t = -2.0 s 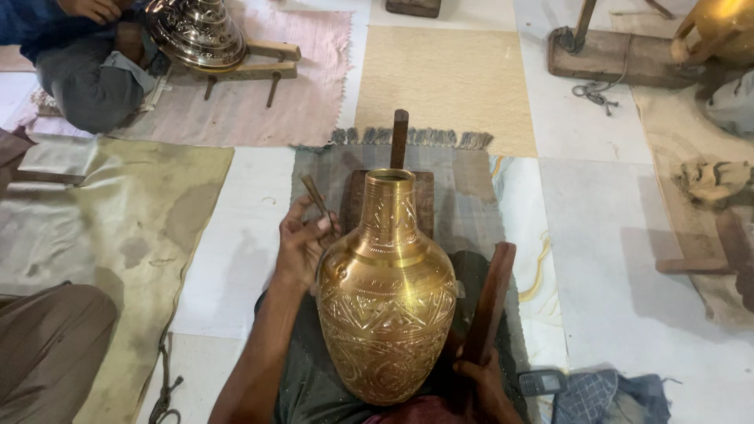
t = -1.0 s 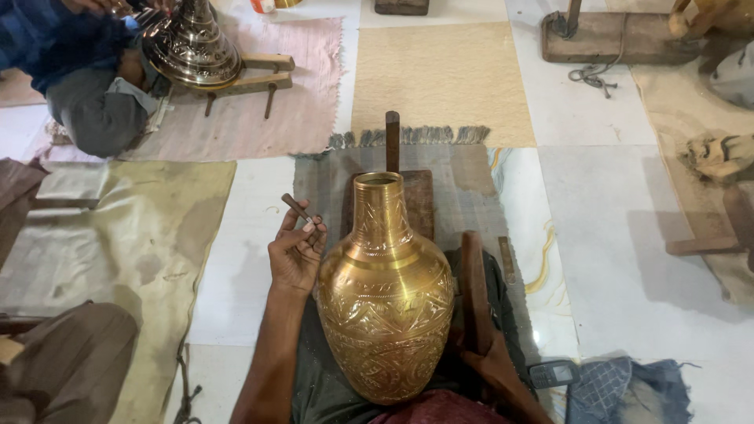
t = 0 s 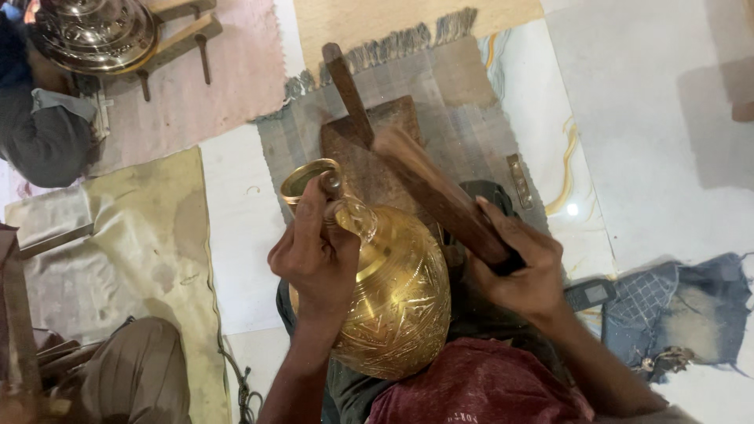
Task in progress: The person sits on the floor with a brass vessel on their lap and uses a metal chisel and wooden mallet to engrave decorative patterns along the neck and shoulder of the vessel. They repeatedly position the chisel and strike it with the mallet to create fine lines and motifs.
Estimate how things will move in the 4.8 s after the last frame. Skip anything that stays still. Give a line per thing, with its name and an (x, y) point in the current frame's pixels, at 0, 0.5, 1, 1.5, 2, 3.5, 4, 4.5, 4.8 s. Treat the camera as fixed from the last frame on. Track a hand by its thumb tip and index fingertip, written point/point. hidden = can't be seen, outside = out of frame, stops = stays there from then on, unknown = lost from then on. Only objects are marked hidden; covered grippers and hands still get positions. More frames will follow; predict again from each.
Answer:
wooden stick mallet: (445, 198) (380, 176) (354, 190) (319, 180) (345, 172) (331, 172) (301, 168) (293, 179) (311, 178)
left hand: (329, 219)/(315, 175) (336, 222)/(322, 183) (348, 215)/(334, 215) (337, 221)/(329, 198) (337, 220)/(326, 197) (335, 223)/(321, 185) (337, 227)/(329, 198) (331, 231)/(321, 197) (332, 230)/(320, 192)
right hand: (473, 248)/(480, 200) (492, 209)/(485, 169) (466, 182)/(415, 171) (453, 192)/(429, 166) (445, 177)/(399, 153) (445, 180)/(399, 158) (431, 173)/(389, 140) (420, 192)/(376, 157) (430, 185)/(378, 160)

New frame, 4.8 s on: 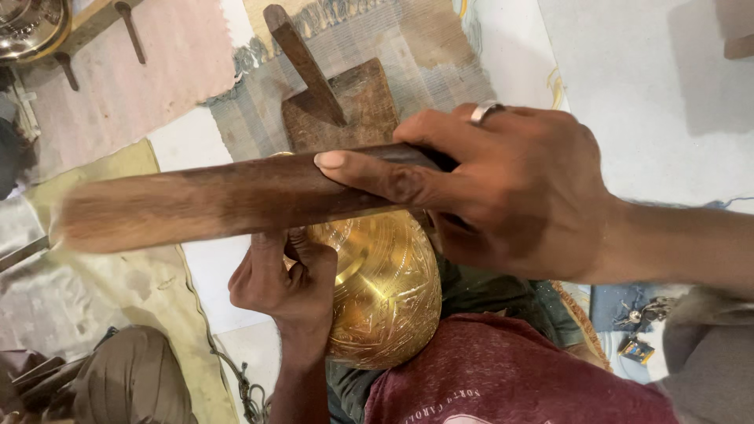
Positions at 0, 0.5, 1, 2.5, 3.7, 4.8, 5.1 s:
wooden stick mallet: (259, 196) (228, 183) (265, 186) (236, 215) (221, 228) (189, 206) (256, 226)
left hand: (302, 239)/(280, 200) (301, 246)/(283, 210) (294, 237)/(271, 201) (298, 250)/(274, 213) (298, 245)/(279, 219) (297, 258)/(281, 231) (294, 255)/(271, 220)
right hand: (409, 182)/(340, 165) (411, 199)/(363, 173) (406, 177)/(336, 155) (409, 186)/(360, 180) (375, 187)/(324, 189) (380, 216)/(326, 196) (381, 184)/(322, 184)

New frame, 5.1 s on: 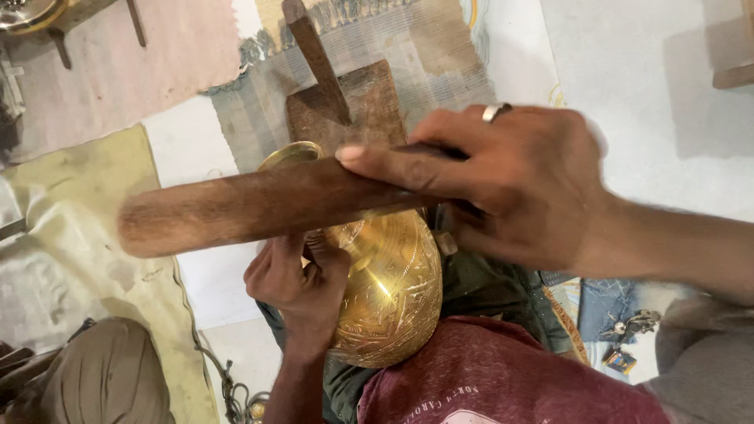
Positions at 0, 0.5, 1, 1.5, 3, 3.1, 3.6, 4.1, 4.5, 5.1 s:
wooden stick mallet: (292, 198) (295, 194) (285, 184) (295, 176) (486, 163) (446, 154) (296, 133) (295, 202) (254, 209) (232, 189)
left hand: (312, 239)/(294, 200) (316, 244)/(297, 201) (314, 244)/(307, 204) (315, 244)/(308, 200) (311, 245)/(306, 208) (313, 245)/(305, 206) (309, 244)/(305, 210) stops
right hand: (417, 165)/(365, 156) (414, 158)/(355, 153) (438, 157)/(383, 146) (441, 155)/(389, 139) (488, 263)/(499, 228) (491, 253)/(500, 225) (472, 251)/(464, 220) (479, 231)/(457, 197) (462, 216)/(444, 210) (447, 227)/(422, 207)

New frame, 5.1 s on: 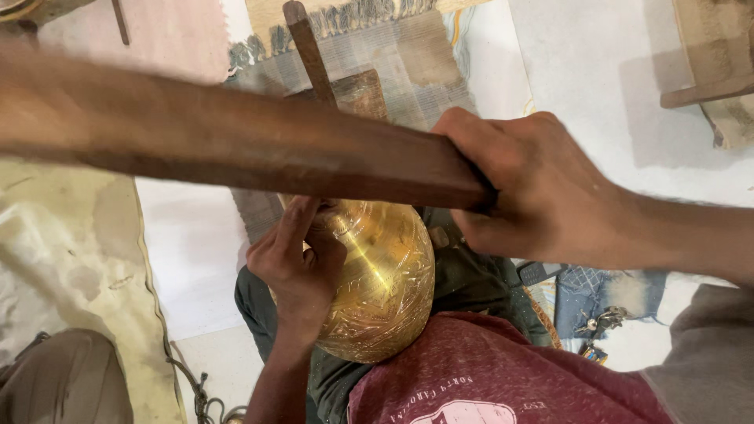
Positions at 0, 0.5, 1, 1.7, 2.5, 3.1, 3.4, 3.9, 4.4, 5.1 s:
small metal chisel: hidden (326, 198) hidden hidden hidden hidden hidden hidden (261, 182) (348, 183)
wooden stick mallet: (253, 141) (249, 116) (242, 188) (238, 176) (231, 167) (275, 184) (227, 170) (239, 159) (444, 121) (468, 128)
left hand: (312, 223)/(315, 184) (312, 224)/(316, 194) (313, 231)/(319, 218) (313, 233)/(312, 191) (315, 226)/(314, 188) (311, 230)/(316, 197) (312, 232)/(316, 193) (313, 219)/(314, 191) (293, 198)/(279, 180) (320, 213)/(325, 181)
right hand: (457, 188)/(438, 163) (437, 196)/(425, 161) (451, 211)/(427, 174) (448, 202)/(429, 175) (437, 195)/(421, 172) (454, 204)/(436, 173) (442, 207)/(422, 171) (463, 213)/(443, 165) (443, 218)/(450, 219) (476, 223)/(487, 209)

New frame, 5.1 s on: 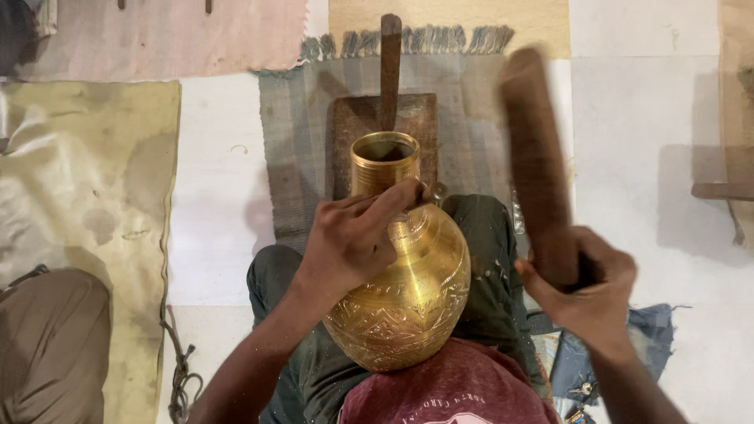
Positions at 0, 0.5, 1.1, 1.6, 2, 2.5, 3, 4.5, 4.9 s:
small metal chisel: (426, 194) (422, 196) (430, 195) (390, 182) (413, 189) (421, 190) (418, 193) (433, 180) (437, 180)
wooden stick mallet: (540, 171) (438, 159) (529, 104) (505, 176) (490, 180) (509, 161) (468, 163) (530, 148) (548, 144)
left hand: (389, 215)/(409, 187) (383, 218)/(407, 191) (386, 214)/(410, 193) (385, 203)/(386, 184) (386, 208)/(406, 179) (392, 212)/(408, 180) (385, 208)/(415, 173) (387, 194)/(414, 166) (405, 191)/(425, 167)
right hand: (527, 260)/(539, 250) (541, 239)/(544, 207) (520, 224)/(529, 199) (487, 250)/(498, 241) (509, 234)/(525, 218) (532, 218)/(536, 200) (518, 204)/(529, 196) (522, 216)/(539, 208) (565, 182)/(578, 184)

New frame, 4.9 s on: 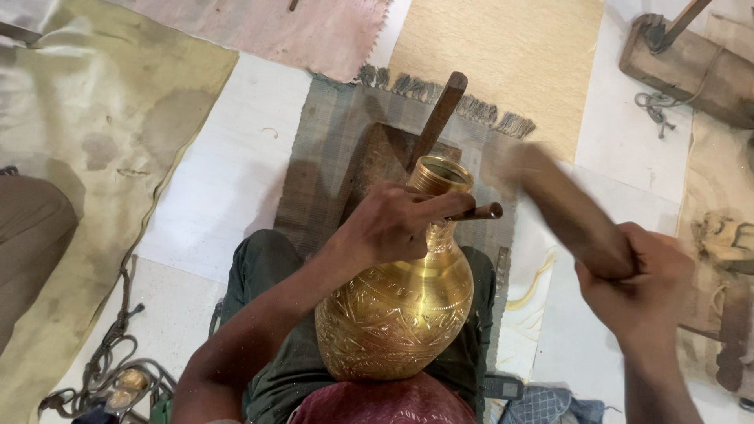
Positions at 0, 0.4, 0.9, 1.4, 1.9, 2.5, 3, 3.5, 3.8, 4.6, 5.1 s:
small metal chisel: (475, 213) (483, 213) (486, 217) (491, 223) (492, 225) (496, 229) (495, 224) (491, 222) (490, 212) (492, 204) (500, 227)
wooden stick mallet: (574, 214) (563, 232) (590, 243) (640, 281) (628, 293) (653, 304) (586, 280) (665, 318) (660, 327) (547, 284) (594, 285)
left hand: (439, 214)/(471, 198) (430, 216)/(476, 200) (462, 220)/(482, 207) (446, 206)/(489, 212) (452, 205)/(492, 213) (446, 202)/(494, 218) (449, 204)/(494, 217) (458, 208)/(500, 211) (449, 200)/(505, 202) (443, 201)/(488, 191) (458, 196)/(504, 211)
right hand: (579, 249)/(592, 253) (579, 252)/(596, 274) (574, 277)/(589, 274) (568, 281)/(582, 275) (563, 292)/(574, 297) (560, 303)/(579, 308) (558, 303)/(577, 300) (572, 294)/(579, 304) (583, 297)/(611, 301) (501, 309)/(517, 306) (530, 314)/(549, 305)

